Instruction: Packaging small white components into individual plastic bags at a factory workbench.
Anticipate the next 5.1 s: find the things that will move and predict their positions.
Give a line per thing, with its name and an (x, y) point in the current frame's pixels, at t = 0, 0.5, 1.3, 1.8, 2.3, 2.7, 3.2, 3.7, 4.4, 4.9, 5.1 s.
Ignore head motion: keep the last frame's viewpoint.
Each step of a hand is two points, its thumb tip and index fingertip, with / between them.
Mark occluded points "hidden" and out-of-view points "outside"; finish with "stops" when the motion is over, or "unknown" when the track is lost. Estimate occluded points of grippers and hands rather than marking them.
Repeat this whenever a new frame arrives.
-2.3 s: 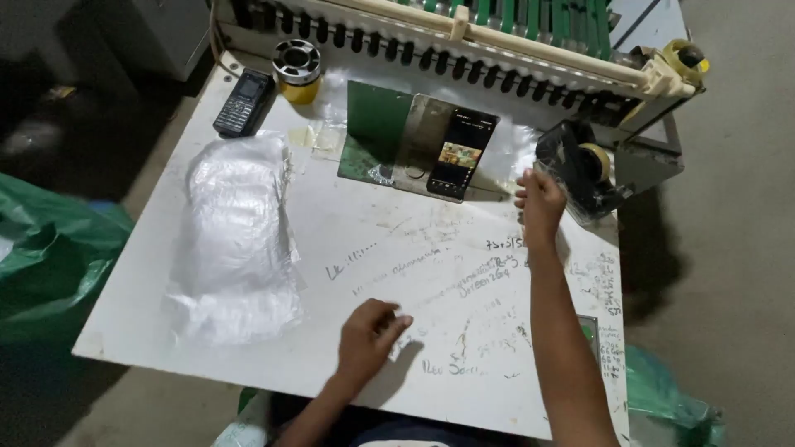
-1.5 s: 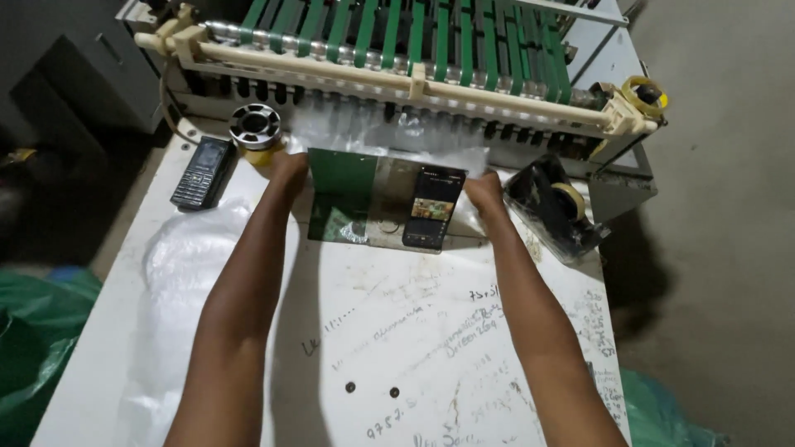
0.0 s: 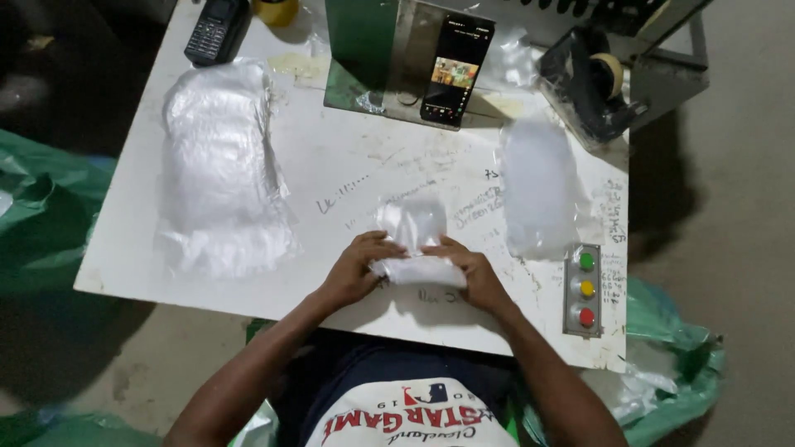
bundle of clear plastic bags: (412, 246) (430, 241) (438, 272) (472, 284) (517, 273) (463, 273) (479, 251) (476, 215) (433, 193) (405, 188) (406, 182)
clear plastic wrapper bag: hidden hidden hidden (226, 202) (414, 260) (417, 253) (456, 241) (466, 213) (433, 195) (408, 188) (406, 181)
left hand: (387, 272)/(401, 256) (379, 220)/(364, 190) (325, 238)/(313, 214) (213, 232)/(211, 231) (406, 232)/(435, 256) (396, 259)/(397, 260) (438, 233)/(423, 243) (442, 215)/(437, 213) (445, 259)/(450, 252) (407, 199)/(407, 173) (403, 193)/(407, 158)
right hand: (432, 278)/(433, 253) (432, 257)/(429, 237) (441, 275)/(445, 251) (474, 283)/(481, 263) (520, 275)/(520, 252) (478, 280)/(461, 252) (476, 260)/(490, 235) (479, 227)/(483, 213) (449, 205)/(438, 226) (440, 168)/(448, 139) (384, 185)/(383, 145)

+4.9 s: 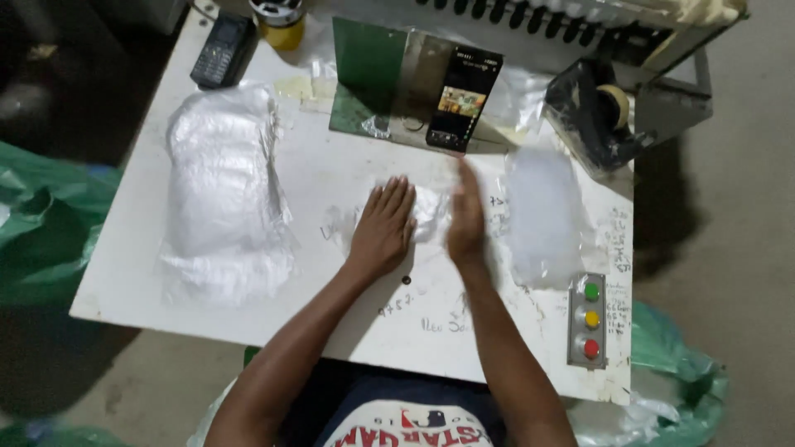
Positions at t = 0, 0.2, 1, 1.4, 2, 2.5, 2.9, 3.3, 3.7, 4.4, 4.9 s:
bundle of clear plastic bags: (544, 217) (544, 217) (526, 237) (475, 226) (427, 272) (418, 277) (423, 290) (439, 312) (544, 313) (576, 302) (482, 304)
small clear plastic scrap: (342, 226) (342, 226) (377, 270) hidden hidden hidden hidden hidden hidden hidden hidden
clear plastic wrapper bag: hidden hidden hidden hidden hidden hidden hidden (229, 245) (223, 241) (445, 292) (450, 290)
left hand: (414, 223)/(414, 196) (409, 217)/(414, 181) (367, 271)/(361, 264) (475, 266)/(462, 254) (407, 267)/(398, 244) (416, 278)/(404, 270) (392, 288)/(382, 266) (191, 263)/(190, 263) (218, 252)/(197, 255) (422, 269)/(434, 278) (429, 274)/(413, 264)
right hand: (449, 197)/(457, 166) (391, 210)/(392, 170) (520, 239)/(533, 220) (464, 261)/(470, 238) (425, 342)/(437, 272) (420, 290)/(423, 266) (435, 299)/(441, 277) (451, 312)/(454, 292) (553, 322)/(565, 304) (578, 316)/(595, 302) (497, 318)/(497, 295)

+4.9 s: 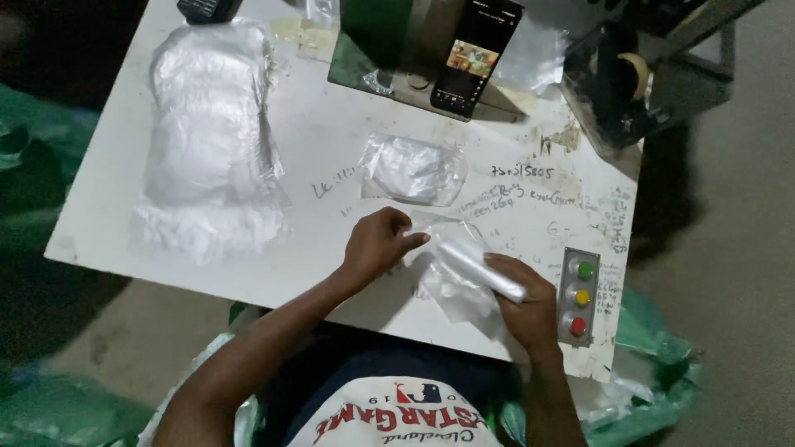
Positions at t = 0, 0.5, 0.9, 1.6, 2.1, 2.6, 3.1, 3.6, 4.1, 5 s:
bundle of clear plastic bags: (472, 271) (460, 281) (482, 276) (467, 211) (450, 262) (466, 259) (450, 252) (432, 290) (423, 314) (392, 231)
clear plastic wrapper bag: (441, 255) (442, 275) (471, 267) (466, 206) (450, 262) (468, 260) (453, 254) (433, 286) (423, 314) (392, 231)
left hand: (421, 238)/(405, 227) (418, 245)/(409, 224) (436, 246)/(441, 252) (491, 260)/(494, 258) (458, 295)/(465, 266) (455, 267)/(463, 227) (482, 288)/(484, 285) (425, 260)/(422, 242) (422, 283)/(415, 281) (390, 254)/(386, 245)
right hand: (486, 285)/(488, 261) (464, 282)/(475, 267) (500, 274)/(499, 268) (486, 263)/(487, 245) (484, 265)/(474, 259) (433, 226)/(461, 184) (532, 246)/(549, 209) (466, 270)/(473, 254) (436, 282)/(439, 282) (665, 106)/(660, 119)

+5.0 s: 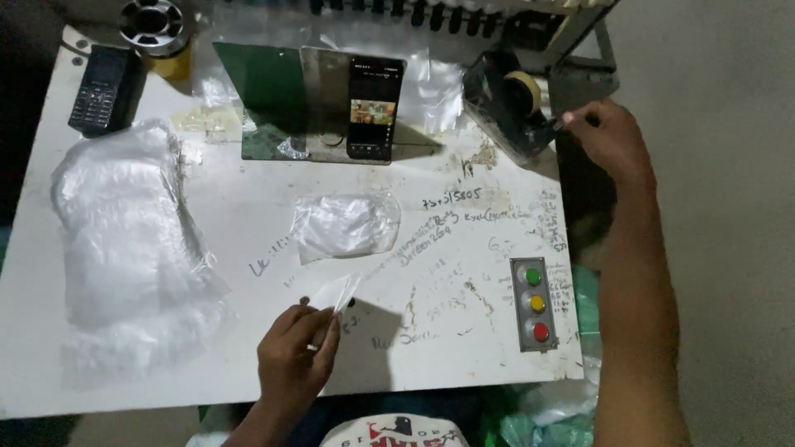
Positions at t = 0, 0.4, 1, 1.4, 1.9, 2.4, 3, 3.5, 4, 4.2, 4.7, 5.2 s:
bundle of clear plastic bags: (345, 225) (345, 225) (345, 225) (409, 255) (374, 341) (377, 375) (326, 294) (354, 290) (424, 301) (421, 328) (410, 261) (419, 331)
bundle of clear plastic bags: (335, 298) (367, 295) (421, 323) (461, 239) (461, 239) (461, 239) (461, 239) (461, 239) (461, 239) (461, 239) (427, 257) (434, 334)
clear plastic wrapper bag: (348, 226) (348, 226) (348, 226) (409, 255) (374, 337) (377, 375) (326, 294) (354, 290) (424, 301) (421, 328) (410, 261) (419, 331)
clear plastic wrapper bag: (335, 298) (367, 295) (421, 323) (461, 239) (461, 239) (461, 239) (461, 239) (461, 239) (461, 239) (461, 239) (427, 257) (434, 334)
left hand: (337, 324)/(332, 315) (385, 317)/(392, 320) (407, 294)/(411, 303) (375, 270)/(377, 267) (353, 323)/(344, 305) (366, 358)/(357, 357) (316, 316)/(314, 311) (351, 302)/(347, 300) (419, 309)/(417, 310) (419, 306)/(421, 310) (411, 286)/(395, 223) (412, 341)/(407, 320)
right hand: (561, 120)/(563, 131) (435, 258)/(435, 267) (429, 324)/(428, 281) (419, 295)/(439, 249) (383, 316)/(381, 302) (377, 349)/(383, 346) (584, 104)/(566, 115) (565, 156)/(565, 165) (423, 295)/(430, 301) (422, 323)/(430, 295) (421, 287)/(427, 252) (441, 342)/(449, 316)

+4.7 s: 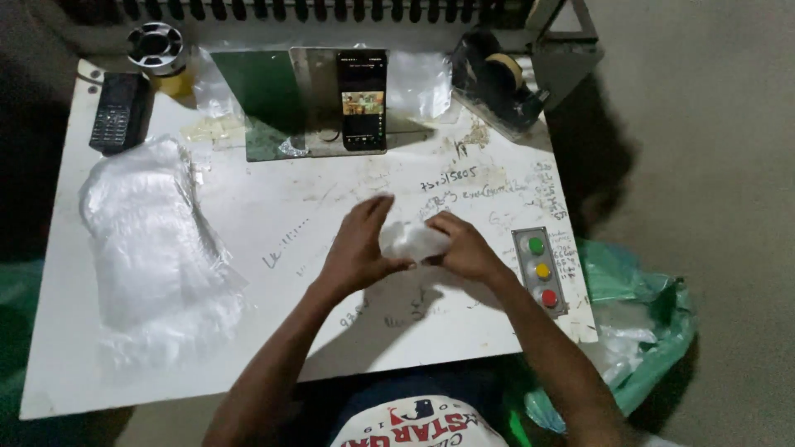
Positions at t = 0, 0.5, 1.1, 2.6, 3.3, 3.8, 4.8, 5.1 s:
bundle of clear plastic bags: (410, 242) (430, 311) hidden hidden hidden hidden hidden hidden
bundle of clear plastic bags: (426, 238) (442, 315) hidden hidden hidden hidden hidden hidden
clear plastic wrapper bag: (410, 242) (430, 311) hidden hidden hidden hidden hidden hidden
clear plastic wrapper bag: (426, 238) (442, 315) hidden hidden hidden hidden hidden hidden
bundle of clear plastic bags: hidden hidden hidden (206, 82) (229, 69) (161, 67) (356, 227) (349, 269)
bundle of clear plastic bags: hidden hidden hidden (412, 88) (408, 69) (421, 113) (449, 201) (449, 201)
left hand: (411, 263)/(389, 204) (419, 318)/(413, 298) (394, 299)/(393, 294) unknown
right hand: (422, 265)/(425, 231) (450, 321)/(456, 296) (635, 354)/(629, 345) (424, 168)/(427, 166) (394, 74)/(416, 76) (440, 120)/(427, 105) (367, 254)/(376, 251) (378, 300)/(365, 275)

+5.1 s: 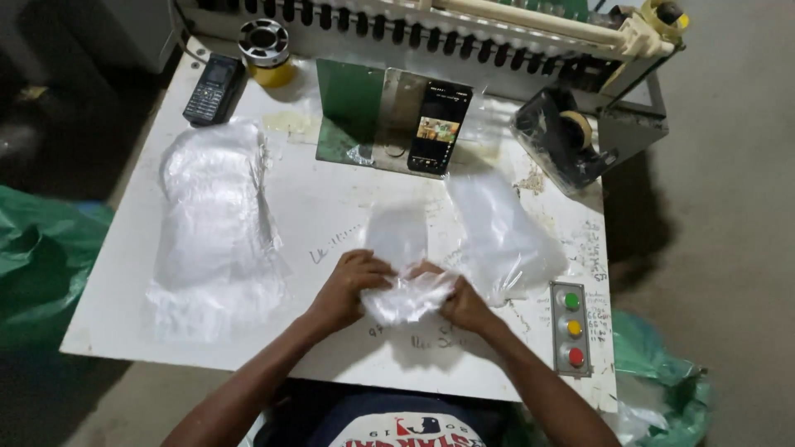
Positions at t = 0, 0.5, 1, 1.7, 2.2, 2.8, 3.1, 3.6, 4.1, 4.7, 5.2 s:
bundle of clear plastic bags: (402, 273) (387, 252) (397, 278) (400, 315) (475, 294) (452, 294) (440, 285) (440, 275) (450, 271) (406, 259) (373, 253)
clear plastic wrapper bag: hidden hidden hidden (213, 257) (400, 279) (417, 262) (422, 279) (413, 253) (439, 255) (405, 259) (378, 255)
left hand: (388, 289)/(390, 287) (377, 245)/(360, 223) (392, 270)/(385, 260) (211, 282)/(206, 285) (365, 248)/(400, 265) (399, 275)/(389, 273) (415, 286)/(406, 285) (401, 268)/(395, 258) (435, 280)/(431, 283) (423, 309)/(431, 304) (359, 264)/(362, 235)
right hand: (424, 309)/(413, 282) (392, 289)/(386, 258) (403, 298)/(414, 268) (413, 320)/(411, 294) (484, 307)/(485, 284) (453, 297)/(460, 275) (454, 298)/(457, 281) (444, 288)/(438, 272) (453, 271)/(446, 261) (423, 262)/(417, 266) (441, 221)/(443, 205)

